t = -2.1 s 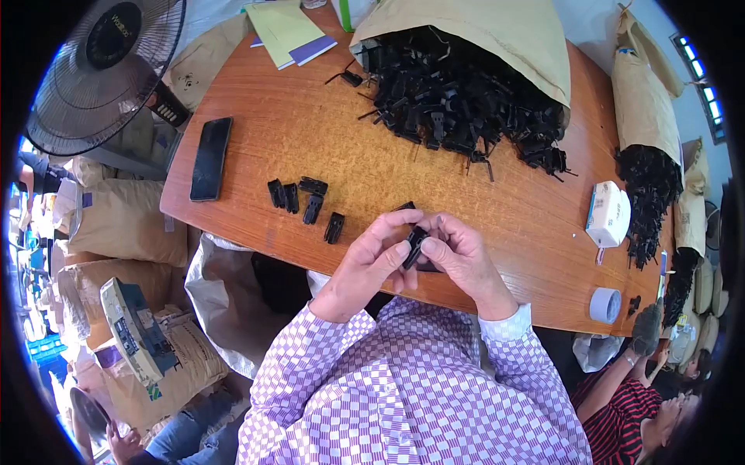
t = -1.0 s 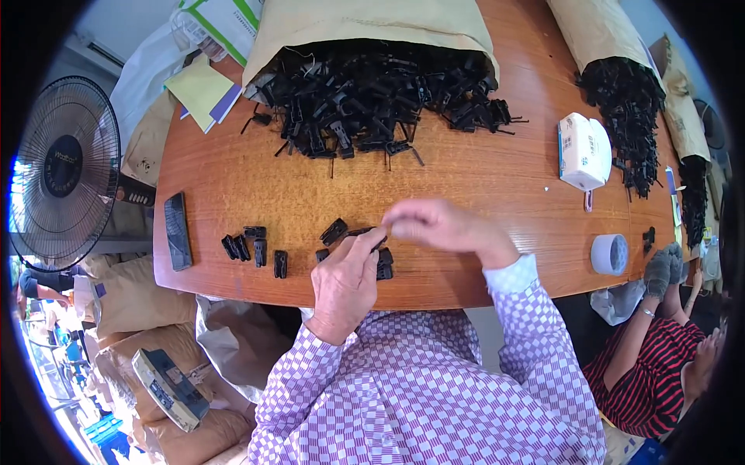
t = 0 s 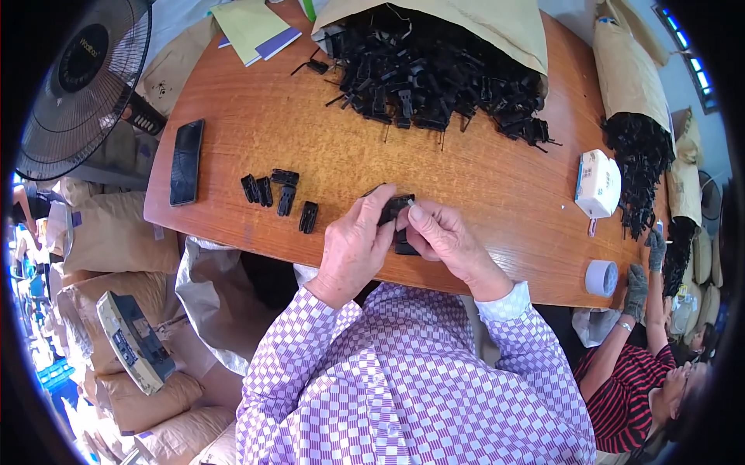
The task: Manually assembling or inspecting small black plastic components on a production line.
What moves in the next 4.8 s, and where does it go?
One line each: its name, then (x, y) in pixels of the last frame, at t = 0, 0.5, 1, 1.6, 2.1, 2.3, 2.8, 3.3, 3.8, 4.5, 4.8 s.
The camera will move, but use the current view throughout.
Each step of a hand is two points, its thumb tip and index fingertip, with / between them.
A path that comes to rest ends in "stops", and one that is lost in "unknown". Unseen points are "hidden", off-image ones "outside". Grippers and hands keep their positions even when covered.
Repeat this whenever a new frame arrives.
small metal trimming blade: (411, 203) (396, 209) hidden hidden hidden (412, 213) (420, 208) (413, 193) (406, 199) (475, 159) (499, 146)
black plastic clip: (395, 207) (390, 208) (419, 202) (415, 234) (402, 221) (410, 210) (429, 206) (420, 189) (411, 198) (425, 212) hidden
black plastic clip: hidden hidden hidden hidden hidden hidden hidden hidden hidden (432, 126) (426, 159)
left hand: (387, 225)/(388, 185) (394, 223)/(392, 198) (416, 207)/(413, 185) (403, 228)/(426, 208) (404, 233)/(410, 204) (400, 224)/(408, 198) (414, 218)/(424, 194) (406, 202)/(409, 176) (401, 209)/(407, 183) (409, 221)/(415, 189) (431, 191)/(422, 142)
right hand: (414, 209)/(401, 230) (400, 215)/(400, 216) (426, 202)/(417, 204) (426, 226)/(409, 219) (408, 216)/(400, 211) (425, 213)/(400, 206) (428, 208)/(406, 194) (423, 199)/(403, 191) (411, 205)/(393, 193) (446, 141)/(446, 135) (483, 147)/(478, 149)

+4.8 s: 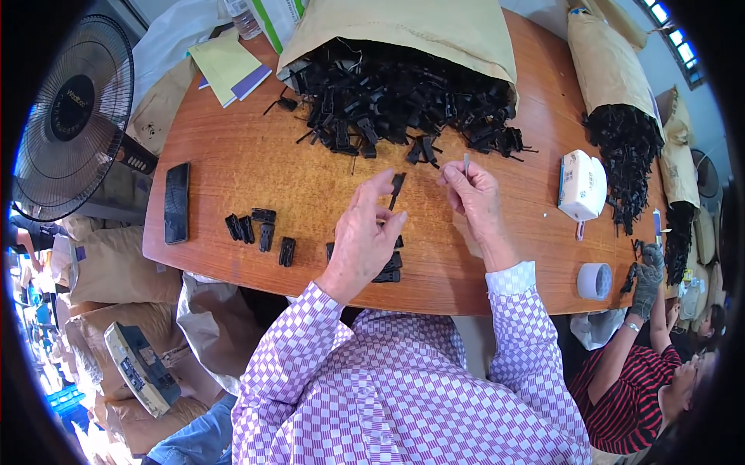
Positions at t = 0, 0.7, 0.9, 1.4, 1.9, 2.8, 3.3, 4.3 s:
small metal trimming blade: (467, 164) (416, 205) (413, 208) (389, 222) hidden hidden (387, 238) (376, 196)
black plastic clip: hidden (396, 229) (388, 224) (380, 222) (391, 220) (365, 243) (377, 237) (381, 242)
black plastic clip: (397, 185) (377, 201) (377, 201) (377, 201) (377, 201) (377, 201) (377, 201) (361, 218)
left hand: (400, 217)/(386, 171) (400, 239)/(404, 196) (394, 239)/(386, 203) (382, 233)/(384, 205) (380, 224)/(393, 205) (372, 255)/(372, 215) (384, 250)/(383, 229) (375, 250)/(346, 196)
right hand: (450, 168)/(446, 170) (400, 218)/(401, 209) (396, 218)/(394, 205) (391, 224)/(379, 212) (395, 222)/(385, 211) (373, 237)/(373, 237) (390, 241)/(386, 246) (361, 215)/(360, 213)

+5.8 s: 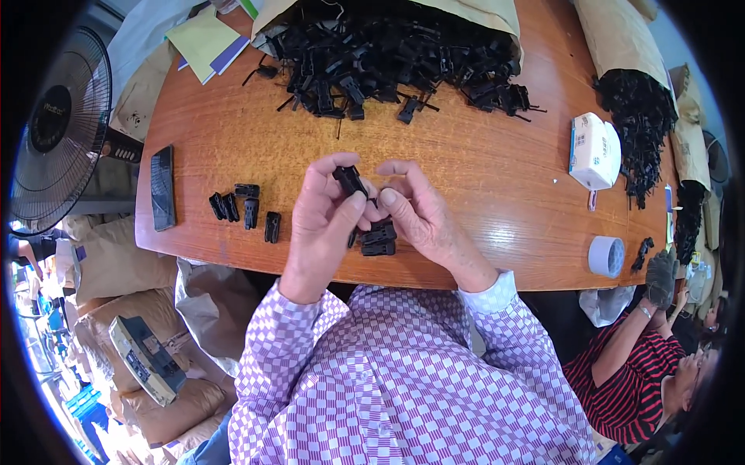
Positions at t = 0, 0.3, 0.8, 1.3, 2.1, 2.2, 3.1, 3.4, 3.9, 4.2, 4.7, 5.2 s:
small metal trimming blade: (371, 189) (398, 187) (371, 197) hidden hidden hidden hidden (237, 276) hidden hidden hidden hidden
black plastic clip: (350, 183) (343, 200) (351, 223) (357, 204) (364, 204) (362, 200) hidden hidden hidden hidden hidden hidden
bunch of black plastic clips: (378, 239) (378, 239) (378, 239) (378, 239) (378, 239) (372, 232) (276, 229) hidden hidden hidden hidden hidden
black plastic clip: hidden hidden hidden hidden hidden hidden (333, 182) (333, 182) (352, 177) (249, 278) hidden hidden
left hand: (363, 197)/(351, 160) (335, 202)/(344, 164) (341, 225)/(359, 190) (363, 217)/(367, 182) (332, 220)/(336, 191) (307, 220)/(307, 192) (244, 210)/(239, 191) (206, 278)/(200, 267) (320, 277)/(317, 261) (242, 302)/(242, 295) (234, 199)/(226, 183) (304, 80)/(289, 70)
right hand: (388, 192)/(381, 188) (382, 198)/(373, 188) (353, 218)/(345, 196) (379, 196)/(364, 188) (371, 224)/(366, 183) (382, 234)/(378, 187) (308, 242)/(292, 179) (256, 294)/(223, 245) (359, 191)/(352, 158) (265, 278)/(264, 262) (375, 178)/(377, 167) (439, 152)/(435, 138)

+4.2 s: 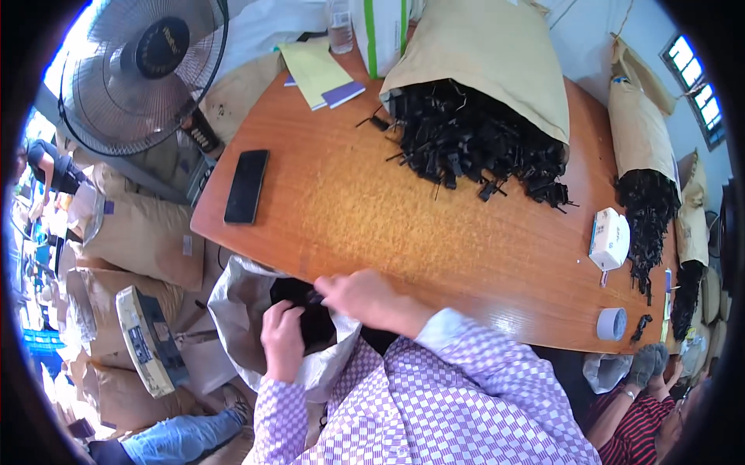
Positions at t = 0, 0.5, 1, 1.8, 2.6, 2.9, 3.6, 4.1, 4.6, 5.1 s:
heap of black plastic parts: (475, 142) (475, 142) (479, 155) (469, 160) (473, 177) (463, 183) (458, 193) (467, 184) stops
black plastic clip: hidden hidden hidden hidden hidden hidden hidden (433, 257) (432, 260) (441, 274)
black plastic clip: hidden hidden hidden hidden hidden (387, 129) (338, 176) stops
left hand: (295, 320)/(300, 313) (325, 222)/(321, 206) (401, 141)/(388, 128) (403, 137)/(390, 125) (414, 136)/(396, 117) (406, 153)/(396, 134) (377, 215)/(375, 200) (430, 267)/(430, 255) (437, 276)/(431, 265) (439, 290)/(443, 255)
right hand: (328, 303)/(332, 288) (452, 238)/(455, 229) (500, 227)/(500, 215) (558, 90)/(547, 78) (540, 111)/(537, 102) (539, 117)/(524, 104) (469, 116)/(468, 106) (491, 261)/(475, 253) (436, 300)/(446, 288) (445, 272)/(453, 271)

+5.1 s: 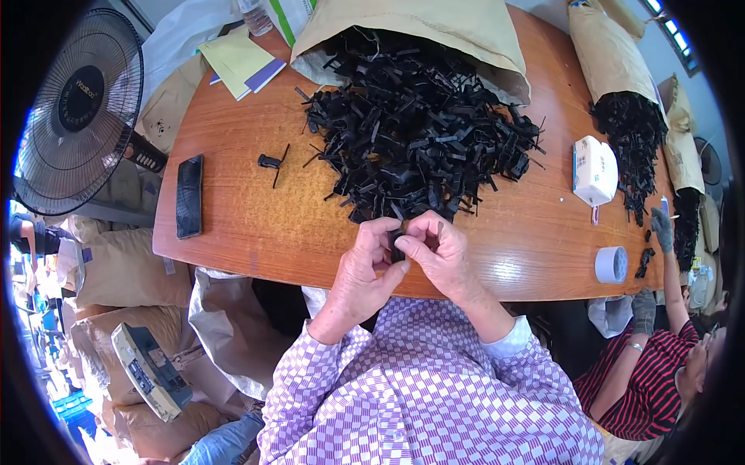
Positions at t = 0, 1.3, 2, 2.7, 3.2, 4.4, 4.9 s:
small metal trimming blade: hidden (376, 247) (356, 240) (333, 237) hidden hidden hidden
black plastic clip: (396, 244) (367, 249) (347, 246) (320, 260) (340, 246) (289, 275) (296, 280)
black plastic clip: (269, 162) (269, 162) (269, 162) (269, 162) (269, 162) (267, 163) (268, 222)
left hand: (399, 261)/(394, 223) (379, 254)/(364, 234) (354, 245)/(343, 231) (311, 261)/(324, 229) (342, 260)/(342, 230) (273, 259)/(284, 257) (278, 244)/(287, 216)
right hand: (398, 242)/(408, 238) (379, 254)/(376, 247) (360, 246)/(355, 237) (325, 253)/(315, 246) (355, 245)/(343, 235) (303, 167)/(299, 157) (311, 232)/(307, 223)

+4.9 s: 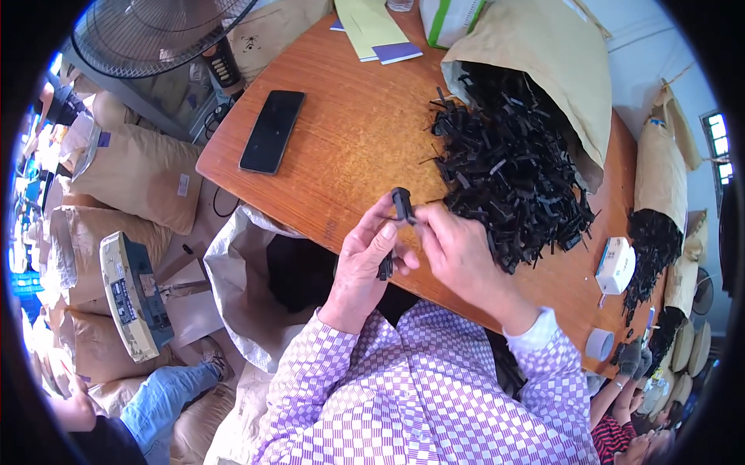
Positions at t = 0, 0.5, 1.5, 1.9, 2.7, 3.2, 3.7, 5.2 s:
small metal trimming blade: hidden hidden (416, 253) (451, 258) (433, 265) (393, 275) (390, 264) (464, 228)
black plastic clip: (385, 266) (415, 298) (398, 296) (390, 294) (407, 284) hidden hidden hidden
black plastic clip: (402, 203) (441, 257) (414, 258) (412, 252) (426, 267) (386, 271) (382, 267) (436, 243)
left hand: (390, 227)/(393, 200) (435, 264)/(431, 241) (412, 259)/(422, 239) (408, 254)/(407, 228) (425, 284)/(430, 252) (391, 284)/(391, 264) (386, 274)/(384, 259) (413, 262)/(419, 260)
right hand: (422, 228)/(423, 218) (444, 283)/(445, 270) (420, 257)/(417, 237) (440, 266)/(433, 256) (432, 274)/(428, 277) (400, 280)/(394, 277) (392, 273)/(386, 267) (460, 231)/(459, 231)

